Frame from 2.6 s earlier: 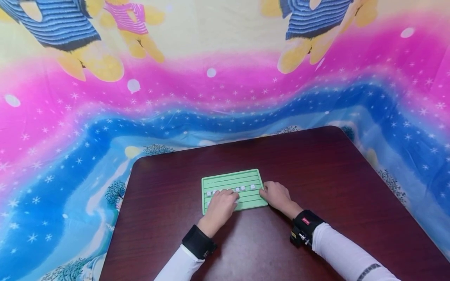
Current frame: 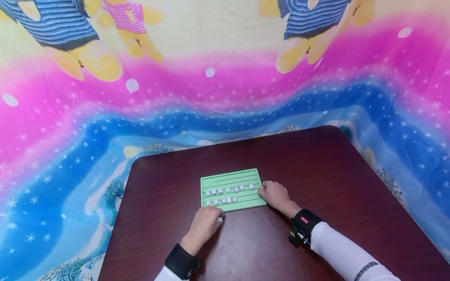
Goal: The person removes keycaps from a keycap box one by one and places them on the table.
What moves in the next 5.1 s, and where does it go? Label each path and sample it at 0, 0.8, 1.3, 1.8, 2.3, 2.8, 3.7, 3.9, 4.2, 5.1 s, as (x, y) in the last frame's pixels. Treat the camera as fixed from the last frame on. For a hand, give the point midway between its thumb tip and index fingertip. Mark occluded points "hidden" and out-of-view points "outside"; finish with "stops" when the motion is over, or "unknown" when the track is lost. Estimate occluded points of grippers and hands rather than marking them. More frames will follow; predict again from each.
left hand: (224, 220) (225, 220) (226, 212) (228, 205) (233, 201) (237, 201) (241, 200) (241, 200) (240, 200) (237, 200)

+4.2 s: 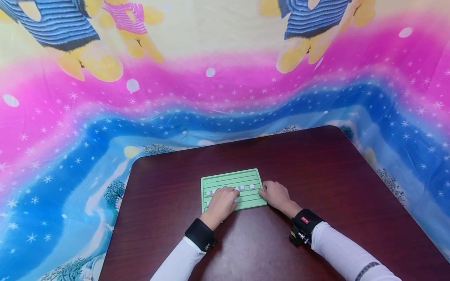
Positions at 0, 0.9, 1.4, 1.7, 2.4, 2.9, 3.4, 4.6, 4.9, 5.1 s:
white keycap: (236, 200) (235, 200) (235, 199) (236, 199) (238, 199) (236, 201) (233, 206) (227, 216) stops
left hand: (240, 200) (237, 200) (238, 199) (238, 199) (240, 199) (239, 202) (238, 206) (232, 217) stops

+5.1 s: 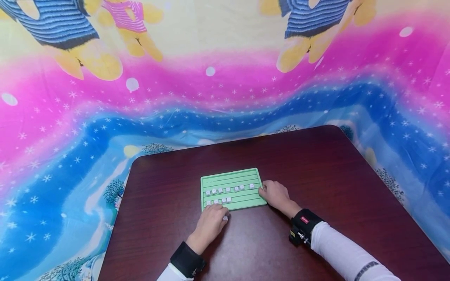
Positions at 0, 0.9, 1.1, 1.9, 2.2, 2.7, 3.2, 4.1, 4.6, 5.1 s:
left hand: (230, 218) (228, 219) (228, 219) (230, 215) (230, 211) (230, 206) (230, 203) (233, 201) stops

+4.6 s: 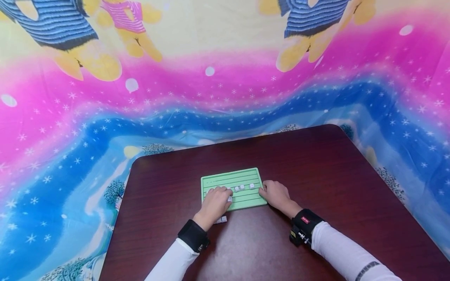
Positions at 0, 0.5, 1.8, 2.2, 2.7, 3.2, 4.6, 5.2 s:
white keycap: (230, 199) (230, 199) (230, 200) (230, 200) (230, 199) (231, 199) (234, 206) (235, 210)
left hand: (234, 200) (233, 200) (233, 200) (233, 199) (233, 200) (234, 199) (237, 206) (238, 211)

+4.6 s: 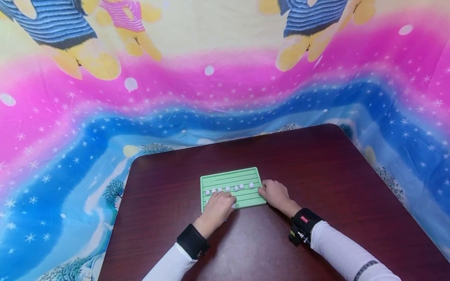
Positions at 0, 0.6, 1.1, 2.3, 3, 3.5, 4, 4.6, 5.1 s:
white keycap: (233, 205) (234, 209) (234, 214) (234, 218) stops
left hand: (236, 206) (237, 210) (237, 213) (237, 217) (237, 218) (237, 215) (234, 211) (229, 204) (225, 201)

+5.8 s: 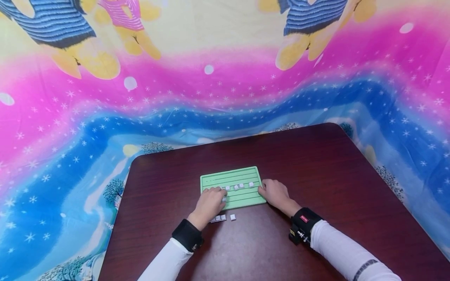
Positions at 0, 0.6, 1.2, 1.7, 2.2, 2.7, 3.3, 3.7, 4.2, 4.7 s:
white keycap: (224, 199) (225, 200) (225, 199) (227, 199) (230, 198) (234, 199) (241, 206) (243, 211) (244, 214) (244, 216)
left hand: (227, 200) (226, 200) (226, 199) (228, 197) (232, 197) (237, 199) (244, 206) (247, 211) stops

